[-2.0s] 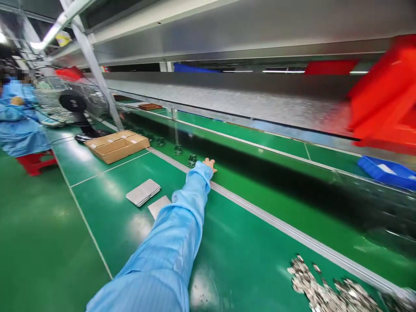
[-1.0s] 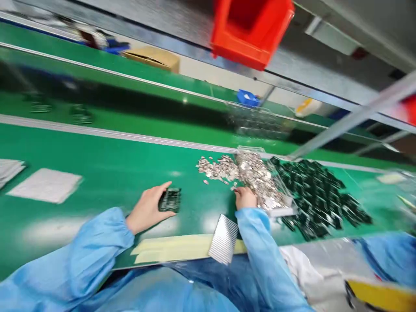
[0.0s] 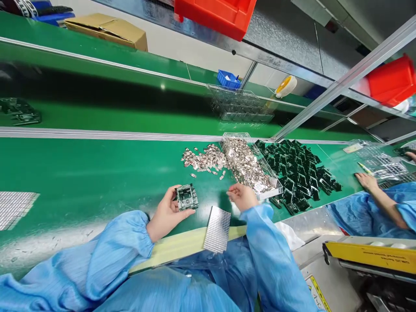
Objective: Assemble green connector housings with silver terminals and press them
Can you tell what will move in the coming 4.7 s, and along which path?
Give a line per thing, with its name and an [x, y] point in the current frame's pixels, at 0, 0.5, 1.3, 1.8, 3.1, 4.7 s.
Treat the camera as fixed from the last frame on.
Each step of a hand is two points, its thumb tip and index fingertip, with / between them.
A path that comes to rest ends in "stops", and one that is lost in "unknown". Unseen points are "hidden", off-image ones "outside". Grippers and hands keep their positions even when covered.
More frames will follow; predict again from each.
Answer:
green connector housing: [187, 198] [206, 220] [207, 229] [215, 241] [234, 227] [283, 298]
sheet of small silver pads: [217, 230] [217, 230] [217, 230] [217, 230] [214, 240] [218, 229]
left hand: [193, 210]/[182, 190] [209, 232]/[206, 209] [206, 228]/[207, 215] [213, 242]/[216, 227] [230, 231]/[236, 217] [274, 292]/[293, 277]
right hand: [227, 193]/[227, 194] [219, 229]/[216, 230] [212, 229]/[214, 229] [219, 242]/[223, 245] [221, 250]/[213, 250] outside/[307, 288]

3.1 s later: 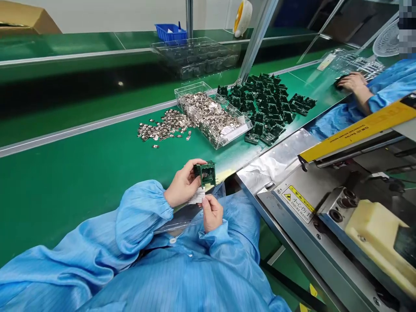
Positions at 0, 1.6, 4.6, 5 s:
green connector housing: [205, 174] [250, 208] hidden hidden
sheet of small silver pads: [198, 195] [192, 183] stops
left hand: [203, 179]/[205, 164] [240, 207]/[258, 187] [66, 82]/[76, 90] outside
right hand: [203, 199]/[198, 203] [250, 224]/[272, 190] unknown

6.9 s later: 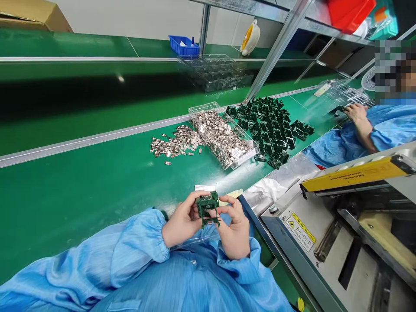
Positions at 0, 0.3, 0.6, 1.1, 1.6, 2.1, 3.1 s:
green connector housing: [209, 208] [209, 211] [209, 213] [213, 215] [222, 199] [220, 199] [222, 205]
sheet of small silver pads: [204, 190] [204, 190] [204, 190] [204, 190] [207, 217] [204, 218] hidden
left hand: [210, 218]/[209, 196] [208, 216]/[209, 198] [208, 215]/[209, 199] [209, 216]/[212, 200] [218, 201]/[219, 186] [216, 203]/[222, 189] [215, 209]/[219, 196]
right hand: [213, 210]/[213, 214] [213, 210]/[214, 215] [213, 213]/[216, 216] [229, 222]/[227, 220] [213, 218]/[207, 224] [205, 224]/[205, 234] [222, 205]/[226, 207]

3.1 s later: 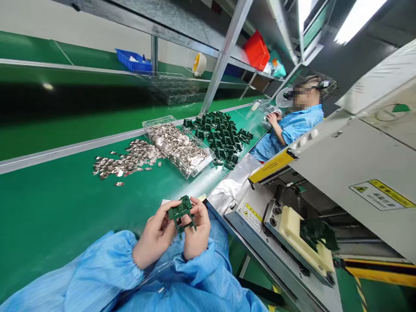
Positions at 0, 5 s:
left hand: [177, 219]/[181, 205] outside
right hand: [183, 213]/[188, 214] [151, 169]/[150, 169]

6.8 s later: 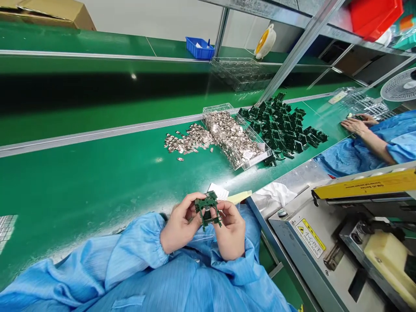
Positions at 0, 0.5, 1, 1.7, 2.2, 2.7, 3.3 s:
green connector housing: [208, 210] [209, 214] [214, 219] [233, 198] [231, 194] [233, 203] [241, 211]
sheet of small silver pads: [217, 193] [217, 193] [217, 193] [215, 217] [213, 191] stops
left hand: [205, 213]/[205, 199] [207, 215]/[208, 202] [211, 222]/[213, 209] [231, 202]/[234, 189] [232, 196]/[229, 185] [231, 205]/[231, 193] [236, 213]/[238, 201]
right hand: [211, 208]/[214, 209] [215, 214]/[218, 216] [217, 220]/[220, 224] [218, 219]/[211, 226] [222, 225]/[222, 231] [237, 206]/[236, 205] [245, 213]/[249, 211]

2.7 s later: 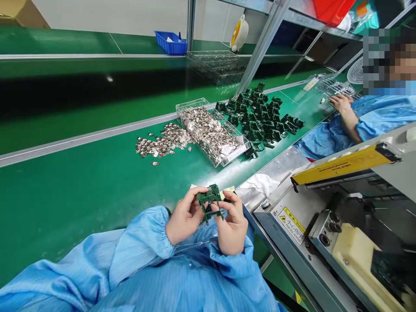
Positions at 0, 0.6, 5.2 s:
green connector housing: [211, 203] [218, 211] hidden
left hand: [208, 205]/[208, 192] [213, 214]/[215, 200] [99, 209]/[60, 176]
right hand: [214, 206]/[214, 205] [222, 212]/[227, 209] [178, 161]/[179, 158]

